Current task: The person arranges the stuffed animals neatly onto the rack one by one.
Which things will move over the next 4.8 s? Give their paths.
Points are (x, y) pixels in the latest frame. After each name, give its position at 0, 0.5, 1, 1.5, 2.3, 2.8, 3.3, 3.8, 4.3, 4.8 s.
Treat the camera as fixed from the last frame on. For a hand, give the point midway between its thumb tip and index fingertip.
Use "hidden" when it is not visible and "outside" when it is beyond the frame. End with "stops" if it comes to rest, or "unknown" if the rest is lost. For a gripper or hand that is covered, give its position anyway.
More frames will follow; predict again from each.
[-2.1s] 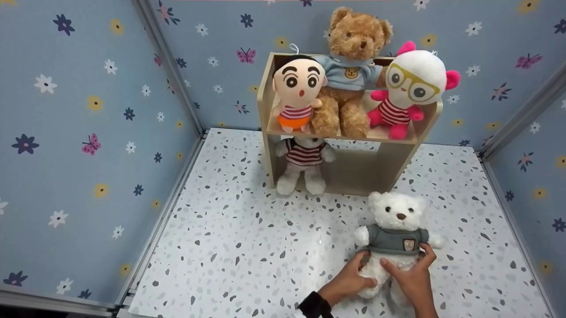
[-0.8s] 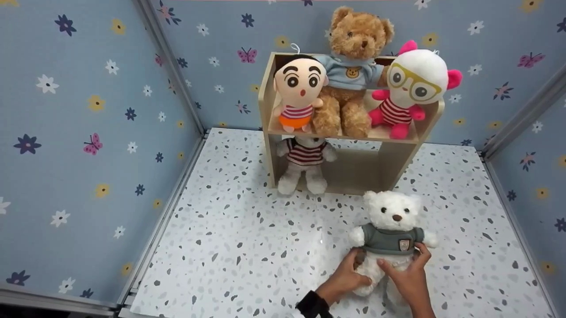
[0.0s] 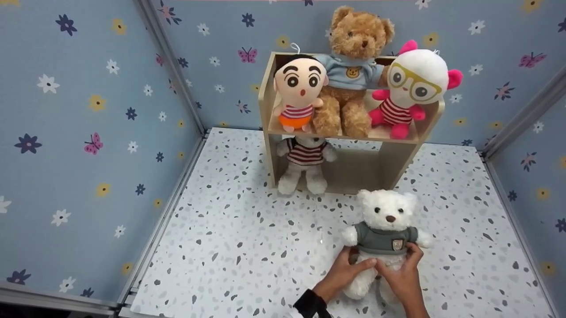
white teddy bear in gray-green sweater: (384, 239) (380, 240) (380, 241) (378, 241) (375, 242) (371, 240) (367, 239) (364, 236) (355, 228) (353, 227)
left hand: (360, 245) (352, 241) (352, 241) (354, 244) (351, 246) (345, 243) (341, 240) (339, 240) (333, 232) (331, 230)
right hand: (384, 246) (380, 245) (379, 246) (378, 246) (376, 246) (374, 245) stops

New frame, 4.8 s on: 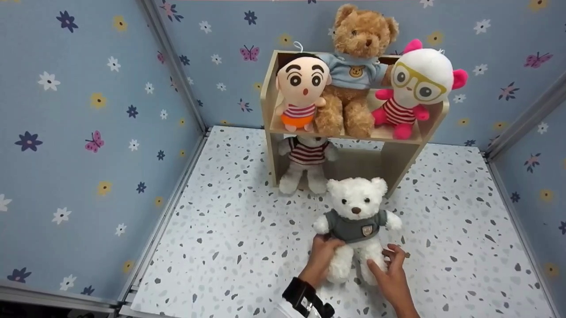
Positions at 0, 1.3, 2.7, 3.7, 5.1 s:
white teddy bear in gray-green sweater: (355, 227) (351, 209) (356, 190) (358, 177) (361, 164)
left hand: (333, 230) (330, 213) (333, 195) (334, 183) (333, 168)
right hand: (371, 245) (365, 254) stops

